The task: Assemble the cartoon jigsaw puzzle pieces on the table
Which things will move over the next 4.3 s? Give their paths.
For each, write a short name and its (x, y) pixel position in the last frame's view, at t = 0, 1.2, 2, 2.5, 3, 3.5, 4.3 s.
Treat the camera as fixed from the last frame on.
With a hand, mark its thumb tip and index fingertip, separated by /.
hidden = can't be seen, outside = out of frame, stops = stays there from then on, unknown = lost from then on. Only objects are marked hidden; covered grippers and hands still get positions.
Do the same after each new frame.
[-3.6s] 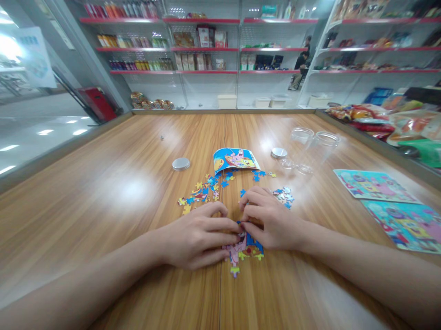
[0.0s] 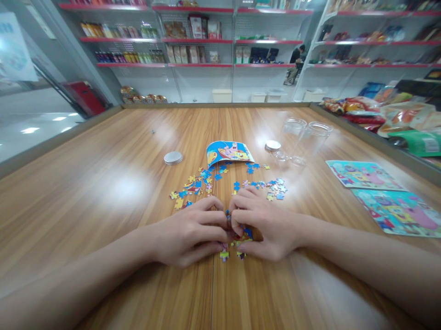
yellow patterned puzzle piece: (174, 195) (174, 195) (174, 195) (174, 195) (174, 195) (175, 195) (184, 184)
left hand: (221, 248)/(230, 250) (219, 248)/(227, 258) (172, 166)/(177, 171) (179, 183)/(187, 176) (171, 196)/(167, 200) (172, 197)/(164, 203) (184, 182)/(179, 187)
right hand: (242, 246)/(243, 235) (235, 244)/(247, 242) (240, 229)/(259, 235) (240, 231)/(255, 238) (237, 232)/(257, 239) (239, 215)/(258, 226) (239, 213)/(259, 223)

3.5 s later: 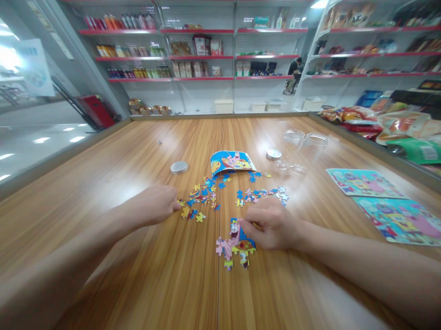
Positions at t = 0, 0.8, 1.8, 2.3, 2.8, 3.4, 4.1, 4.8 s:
yellow patterned puzzle piece: (181, 204) (190, 193) (216, 197) (234, 227) (233, 222) (232, 220) (237, 251) (238, 264)
left hand: (178, 205)/(170, 211) (189, 191)/(184, 195) (213, 203)/(209, 196) (230, 228)/(230, 227) (235, 231)/(236, 222) (227, 219)/(225, 229) (227, 253)/(236, 252) (228, 254)/(232, 254)
right hand: (242, 223)/(261, 233) (243, 221)/(262, 231) (237, 227)/(242, 224) (240, 228)/(243, 227) (239, 229)/(247, 232) (233, 231)/(237, 215) (246, 254)/(256, 256) (247, 268)/(242, 263)

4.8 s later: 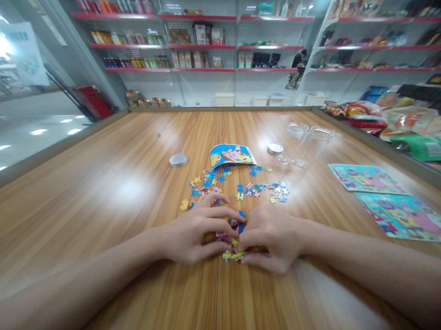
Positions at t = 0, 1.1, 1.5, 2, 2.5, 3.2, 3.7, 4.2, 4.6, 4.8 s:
left hand: (227, 246)/(231, 246) (228, 246)/(232, 246) (229, 248)/(232, 246) (227, 243)/(235, 246) (223, 249)/(233, 258) (228, 250)/(228, 254) stops
right hand: (246, 260)/(241, 255) (245, 258)/(243, 246) (242, 260)/(241, 248) (243, 251)/(241, 247) (248, 249)/(241, 255) (239, 262)/(238, 247) (243, 263)/(240, 253) (248, 250)/(241, 249) (268, 249)/(239, 255) (267, 247)/(241, 252)

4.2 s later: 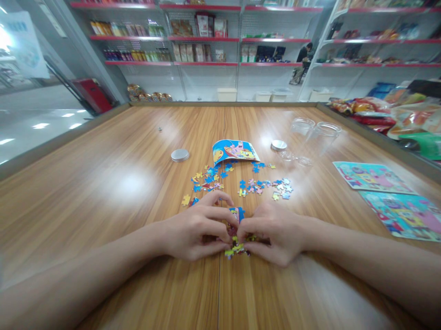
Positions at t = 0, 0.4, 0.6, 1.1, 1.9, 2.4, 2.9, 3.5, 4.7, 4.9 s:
yellow patterned puzzle piece: (238, 248) (241, 249) (241, 249) (241, 248) (245, 247) (248, 243) (245, 241) (248, 249) (244, 257) (244, 257)
left hand: (231, 246)/(231, 250) (231, 248)/(231, 249) (231, 247)/(232, 249) (231, 247)/(231, 249) (229, 246)/(228, 248) (226, 244)/(238, 247) (223, 242)/(237, 250) (226, 241)/(239, 244) (225, 239)/(240, 244) (226, 237)/(244, 235)
right hand: (251, 246)/(243, 246) (271, 246)/(241, 251) (270, 244)/(243, 248) (246, 259)/(241, 244) (254, 252)/(246, 242) (262, 247)/(259, 241) (256, 245)/(259, 238) (258, 254)/(252, 247) (266, 240)/(242, 247) (268, 243)/(247, 255)

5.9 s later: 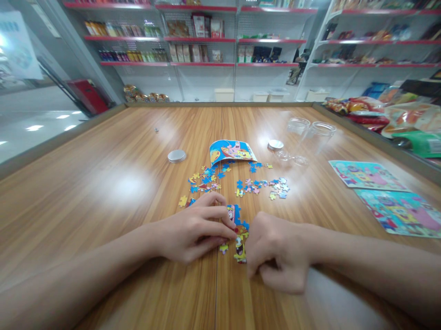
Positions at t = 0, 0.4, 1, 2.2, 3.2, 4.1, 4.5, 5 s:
yellow puzzle piece: (239, 192) (239, 192) (238, 194) (242, 203) (233, 231) (232, 233) (231, 237) (231, 240)
left hand: (223, 240)/(241, 243) (225, 238)/(243, 238) (228, 237)/(235, 223) (229, 236)/(234, 224) (227, 233)/(236, 225) (227, 232)/(240, 220) stops
right hand: (264, 262)/(255, 273) (245, 196)/(246, 190) (246, 194)/(245, 195) (244, 203)/(247, 205) (248, 236)/(245, 242) (248, 238)/(247, 244) (248, 242)/(246, 248) (248, 237)/(245, 246)

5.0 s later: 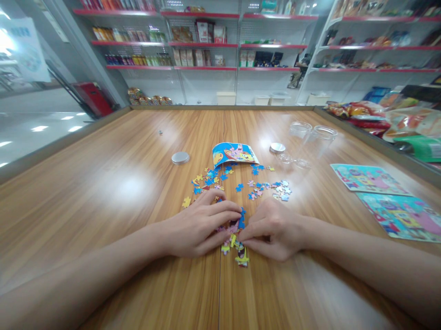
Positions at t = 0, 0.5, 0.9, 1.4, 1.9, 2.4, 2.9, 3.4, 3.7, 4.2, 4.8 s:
left hand: (231, 234)/(244, 223) (231, 237)/(245, 220) (233, 240)/(246, 220) (228, 238)/(245, 226) (229, 238)/(246, 228) (229, 239)/(245, 228) (229, 240)/(246, 228) (228, 240)/(245, 228) (229, 241)/(244, 231) (225, 249)/(239, 254) (232, 253)/(233, 254)
right hand: (250, 239)/(247, 248) (252, 240)/(253, 250) (251, 239)/(251, 249) (250, 240)/(247, 248) (250, 244)/(243, 251) (252, 255)/(251, 261) (250, 253)/(244, 258) (250, 250)/(245, 254) (250, 246)/(237, 244) (258, 259)/(249, 269) (262, 260)/(254, 270)

